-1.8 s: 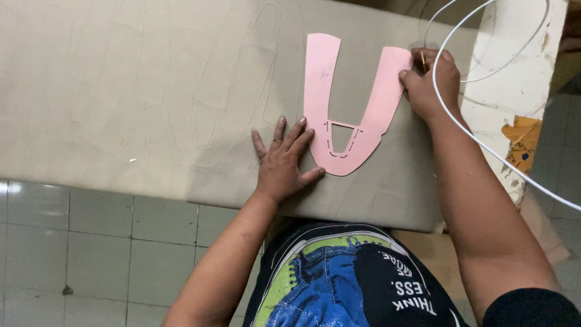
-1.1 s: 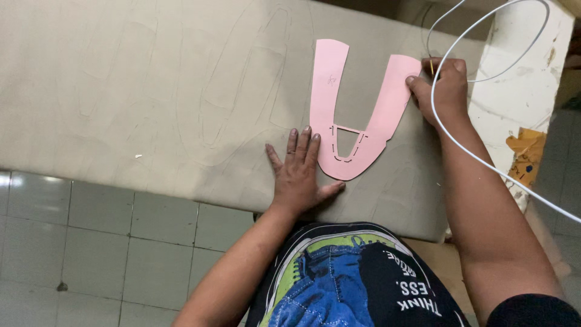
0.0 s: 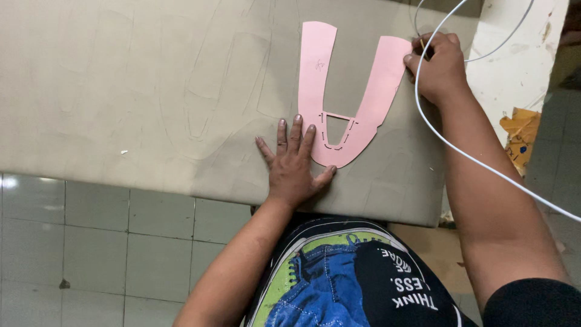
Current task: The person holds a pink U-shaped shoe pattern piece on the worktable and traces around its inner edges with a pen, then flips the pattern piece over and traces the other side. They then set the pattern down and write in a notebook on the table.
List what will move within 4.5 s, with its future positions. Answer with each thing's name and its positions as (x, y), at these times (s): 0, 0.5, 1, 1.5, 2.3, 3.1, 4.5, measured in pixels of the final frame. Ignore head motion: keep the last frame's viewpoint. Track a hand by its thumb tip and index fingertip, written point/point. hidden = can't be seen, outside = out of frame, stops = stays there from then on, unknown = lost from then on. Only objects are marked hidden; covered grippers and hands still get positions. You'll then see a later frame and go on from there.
pink U-shaped shoe pattern: (370, 114) (368, 115) (370, 114) (371, 112) (386, 99) (379, 121) (381, 110)
thin gold pen: (423, 45) (462, 85) (399, 126) (401, 124) hidden hidden (362, 22)
left hand: (332, 170)/(310, 128) (330, 171)/(307, 129) (307, 152)/(307, 127) (314, 153)/(310, 125) (338, 154)/(331, 137) (334, 127)/(315, 87) (320, 147)/(325, 71)
right hand: (399, 48)/(410, 33) (445, 83)/(446, 76) (378, 135)/(387, 113) (381, 134)/(391, 112) (307, 120)/(309, 118) (312, 70)/(313, 67) (353, 25)/(354, 25)

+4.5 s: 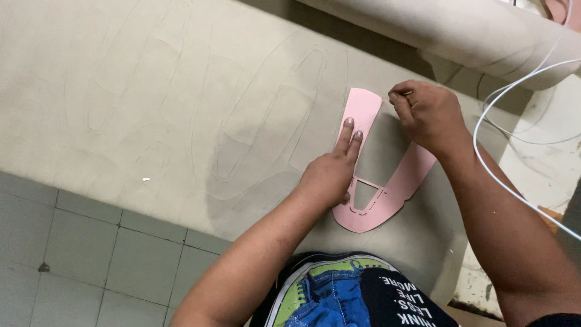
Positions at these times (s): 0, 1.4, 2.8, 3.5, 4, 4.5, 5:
pink U-shaped shoe pattern: (405, 180) (414, 162) (411, 176) (404, 186) (405, 183) (402, 184) (408, 175)
thin gold pen: (402, 94) (374, 172) (387, 189) (376, 210) (392, 199) (397, 195) (402, 192)
right hand: (393, 96)/(393, 94) (369, 173)/(366, 167) (377, 185)/(376, 180) (372, 209)/(370, 204) (384, 199)/(386, 196) (362, 212)/(362, 208) (391, 189)/(386, 184)

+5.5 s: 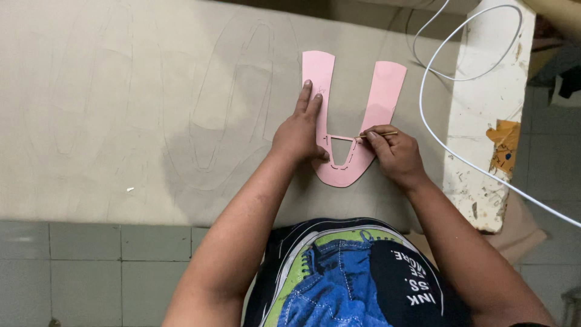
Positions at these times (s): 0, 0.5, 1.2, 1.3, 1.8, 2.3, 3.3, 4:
pink U-shaped shoe pattern: (376, 121) (377, 120) (372, 134) stops
thin gold pen: (381, 134) (376, 138) (384, 88) (384, 100) (385, 83) (391, 65) (417, 73) (393, 148)
left hand: (324, 162)/(317, 94) (324, 162)/(317, 95) (323, 166)/(316, 97) (322, 164)/(314, 99) (333, 139)/(351, 102) (331, 156)/(365, 109) (329, 168)/(364, 106) (332, 167)/(365, 106)
right hand: (371, 135)/(366, 136) (367, 138)/(367, 136) (376, 93)/(377, 92) (375, 105)/(375, 104) (378, 85)/(378, 84) (384, 65)/(385, 67) (409, 74)/(410, 73) (389, 145)/(388, 144)

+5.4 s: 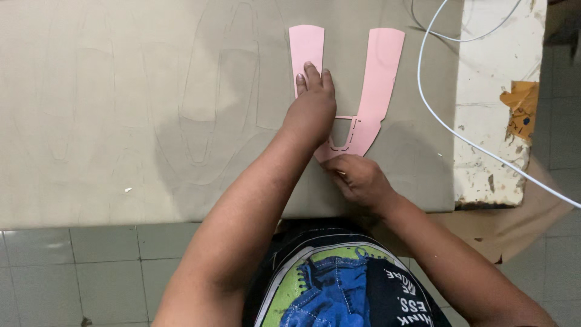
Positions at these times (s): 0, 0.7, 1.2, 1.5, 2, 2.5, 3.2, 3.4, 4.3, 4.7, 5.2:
pink U-shaped shoe pattern: (372, 111) (375, 109) (380, 107) (386, 95) (382, 72) (375, 99) (375, 104) stops
thin gold pen: (337, 171) (352, 171) (352, 141) (352, 122) (352, 90) (384, 115) (379, 124) (372, 126) (368, 142) (365, 152) (363, 154)
left hand: (315, 113)/(322, 64) (316, 134)/(317, 90) (352, 164)/(351, 149) (347, 160)/(337, 146) (324, 152)/(323, 131) (333, 163)/(325, 128) (334, 169)/(323, 135) stops
right hand: (334, 172)/(328, 165) (347, 171)/(346, 166) (315, 144)/(314, 141) (308, 114)/(304, 111) (341, 97)/(337, 92) (374, 117)/(370, 112) (368, 126)/(366, 121) (363, 129)/(363, 126) (360, 141)/(361, 138) (354, 151)/(355, 148) (353, 157)/(350, 151)

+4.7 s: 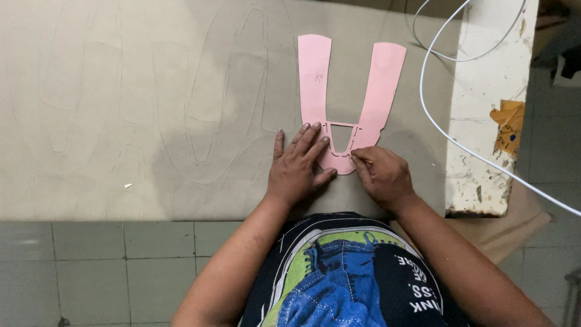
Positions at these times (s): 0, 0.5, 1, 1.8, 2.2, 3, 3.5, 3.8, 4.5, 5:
thin gold pen: (364, 160) (362, 162) (354, 163) (343, 152) (340, 144) (338, 134) (383, 130) (373, 136) (373, 139) (381, 139)
right hand: (354, 158)/(354, 155) (352, 163)/(350, 158) (347, 163)/(346, 157) (339, 152)/(337, 146) (334, 147)/(334, 143) (334, 136)/(330, 128) (374, 130)/(371, 127) (366, 132)/(364, 129) (365, 139)/(364, 136) (372, 139)/(370, 135)

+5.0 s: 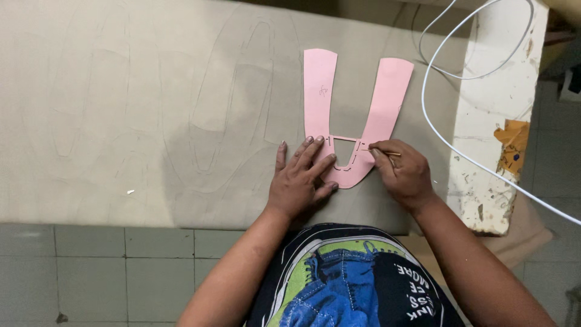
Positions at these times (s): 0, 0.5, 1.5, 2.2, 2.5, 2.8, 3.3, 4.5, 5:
pink U-shaped shoe pattern: (378, 131) (376, 132) (376, 130) (378, 126) (377, 128) (374, 126) (351, 125) (239, 115) (241, 121)
thin gold pen: (385, 153) (372, 161) (383, 148) (346, 144) (343, 147) (388, 133) (396, 140) (370, 191) (384, 167)
left hand: (336, 185)/(333, 157) (335, 185)/(331, 157) (334, 185)/(331, 157) (335, 186)/(329, 156) (334, 184)/(330, 155) (328, 169)/(323, 146) (298, 140)/(300, 134) (201, 157)/(191, 156) (205, 161)/(187, 158)
right hand: (375, 152)/(374, 148) (363, 163)/(362, 159) (372, 148)/(372, 143) (336, 143)/(335, 138) (334, 142)/(332, 138) (391, 133)/(380, 134) (388, 147)/(381, 138) (358, 187)/(354, 182) (365, 169)/(363, 166)

